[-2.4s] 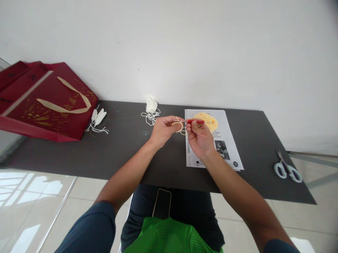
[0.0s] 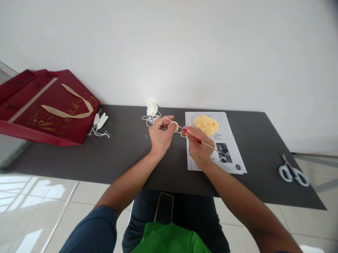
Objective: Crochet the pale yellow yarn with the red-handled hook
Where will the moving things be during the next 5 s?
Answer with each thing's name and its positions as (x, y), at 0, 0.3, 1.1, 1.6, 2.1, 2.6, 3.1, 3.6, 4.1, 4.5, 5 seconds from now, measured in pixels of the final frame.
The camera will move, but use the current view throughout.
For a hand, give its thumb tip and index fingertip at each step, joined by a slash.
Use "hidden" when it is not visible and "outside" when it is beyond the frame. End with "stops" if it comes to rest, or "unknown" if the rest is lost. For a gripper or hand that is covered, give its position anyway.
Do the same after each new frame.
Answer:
red-handled crochet hook: (195, 137) (194, 136) (193, 136) (191, 136) (201, 126) (202, 127) (203, 125) (202, 124) (197, 126) stops
left hand: (174, 123)/(173, 117) (174, 123)/(172, 117) (177, 124)/(173, 116) (178, 123)/(176, 115) (181, 125)/(178, 116) (177, 128)/(180, 129) (177, 129)/(179, 121) (179, 128)/(179, 121) (180, 127)/(181, 123) (182, 127)/(183, 122) (180, 126)/(180, 116)
right hand: (187, 135)/(187, 132) (185, 135)/(185, 132) (185, 134)/(186, 132) (183, 134)/(183, 130) (193, 125)/(195, 124) (194, 125)/(196, 125) (196, 125)/(198, 125) (196, 123)/(200, 124) (194, 122)/(195, 125) (192, 121)/(193, 124) (191, 124)/(193, 123)

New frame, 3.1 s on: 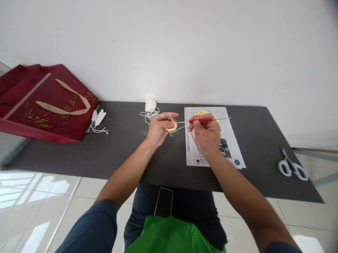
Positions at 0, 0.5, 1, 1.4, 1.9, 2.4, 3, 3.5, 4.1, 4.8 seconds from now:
red-handled crochet hook: (201, 120) (201, 119) (196, 121) (194, 121) (194, 120) (196, 120) (196, 121) (195, 122) (194, 121) (189, 130)
left hand: (175, 125)/(177, 116) (178, 123)/(177, 117) (179, 122)/(179, 118) (180, 122)/(181, 117) (179, 122)/(178, 112) (178, 121)/(178, 110) (179, 120)/(179, 114) (180, 123)/(180, 115) (176, 123)/(181, 118) (178, 118)/(175, 110)
right hand: (194, 120)/(197, 120) (194, 118)/(198, 119) (192, 117)/(194, 120) (191, 117)/(192, 119) (189, 119)/(191, 118) (190, 119)/(192, 119) (192, 118)/(192, 119) (191, 118)/(191, 120) (189, 118)/(189, 119) (183, 128)/(182, 123)

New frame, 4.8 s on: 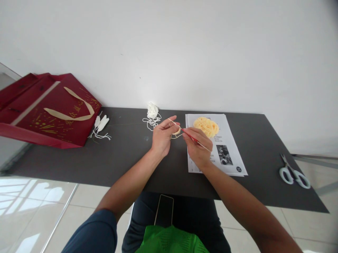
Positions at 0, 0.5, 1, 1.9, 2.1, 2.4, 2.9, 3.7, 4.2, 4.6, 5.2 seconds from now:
red-handled crochet hook: (191, 137) (194, 131) (199, 126) (203, 127) (203, 126) (202, 128) (199, 127) (196, 125) (195, 126) (195, 127) (198, 127)
small pale yellow crochet piece: (177, 130) (176, 128) (178, 132) (176, 134) (173, 135) (171, 136) (175, 131) (182, 130) stops
left hand: (180, 126)/(176, 117) (180, 125)/(178, 119) (182, 129)/(180, 120) (178, 132)/(182, 124) (178, 133)/(182, 125) (176, 134)/(182, 129) (180, 131)/(181, 126) (186, 130)/(184, 113) (185, 129)/(183, 116) (185, 130)/(184, 118) (183, 129)/(181, 118)
right hand: (185, 135)/(184, 130) (187, 131)/(187, 126) (193, 126)/(196, 125) (196, 125)/(200, 126) (197, 126)/(199, 126) (196, 127)/(198, 127) (195, 125)/(197, 127) (192, 122)/(194, 124) (191, 123)/(192, 125) (192, 124)/(193, 126) (195, 125)/(197, 127)

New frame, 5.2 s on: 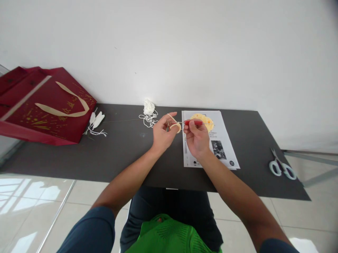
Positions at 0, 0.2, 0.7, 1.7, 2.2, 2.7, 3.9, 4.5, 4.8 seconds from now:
red-handled crochet hook: (193, 122) (196, 122) (199, 123) (188, 132) (191, 126) (195, 126) (197, 125) (193, 123) (192, 122)
small pale yellow crochet piece: (177, 127) (176, 127) (175, 126) (175, 124) (175, 124) (175, 126) (168, 129) (175, 127) (174, 126)
left hand: (179, 125)/(177, 114) (178, 124)/(176, 114) (177, 123)/(175, 113) (176, 120)/(170, 112) (176, 120)/(172, 111) (176, 123)/(170, 110) (170, 126)/(173, 115) (178, 125)/(177, 119) (177, 123)/(176, 120)
right hand: (190, 120)/(192, 122) (192, 121)/(196, 122) (194, 121)/(197, 123) (182, 129)/(182, 127) (185, 124)/(186, 122) (189, 124)/(191, 124) (192, 125)/(195, 125) (190, 120)/(190, 122) (189, 120)/(190, 121)

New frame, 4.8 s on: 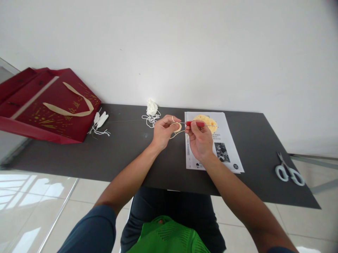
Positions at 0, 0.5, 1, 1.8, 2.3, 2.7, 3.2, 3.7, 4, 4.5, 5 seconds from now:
red-handled crochet hook: (195, 124) (194, 125) (190, 136) (201, 122) (203, 124) (202, 124) (199, 123) (195, 125) (194, 125) (200, 124) (202, 128)
left hand: (181, 125)/(180, 122) (182, 125)/(181, 115) (179, 121)/(176, 113) (180, 124)/(177, 113) (178, 128)/(180, 118) (177, 130)/(182, 123) (179, 127)/(180, 122) (184, 126)/(182, 116) (182, 127)/(181, 116) (179, 128)/(180, 117) (179, 126)/(178, 117)
right hand: (193, 121)/(193, 123) (190, 123)/(192, 123) (183, 134)/(183, 128) (197, 121)/(198, 121) (196, 123)/(199, 123) (198, 124)/(199, 123) (197, 121)/(198, 122) (192, 123)/(193, 123) (191, 123)/(193, 124) (197, 123)/(199, 124) (194, 126)/(197, 126)

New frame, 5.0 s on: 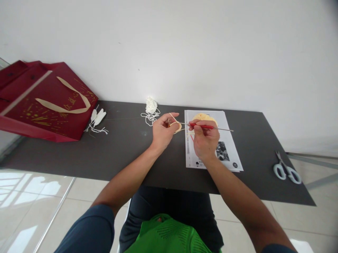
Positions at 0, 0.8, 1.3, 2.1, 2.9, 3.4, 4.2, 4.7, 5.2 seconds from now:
red-handled crochet hook: (203, 126) (193, 134) (197, 127) (206, 123) (194, 135) (191, 136) (199, 132) (204, 123) (198, 123)
left hand: (180, 124)/(178, 115) (180, 121)/(175, 113) (181, 122)/(178, 112) (180, 126)/(181, 114) (179, 119)/(173, 109) (179, 119)/(174, 109) (178, 124)/(176, 111) (179, 127)/(180, 115) (181, 123)/(180, 120)
right hand: (195, 125)/(198, 125) (185, 133)/(184, 130) (191, 126)/(192, 124) (200, 122)/(203, 122) (186, 134)/(186, 130) (184, 134)/(184, 130) (192, 130)/(194, 130) (198, 122)/(202, 123) (195, 121)/(197, 122)

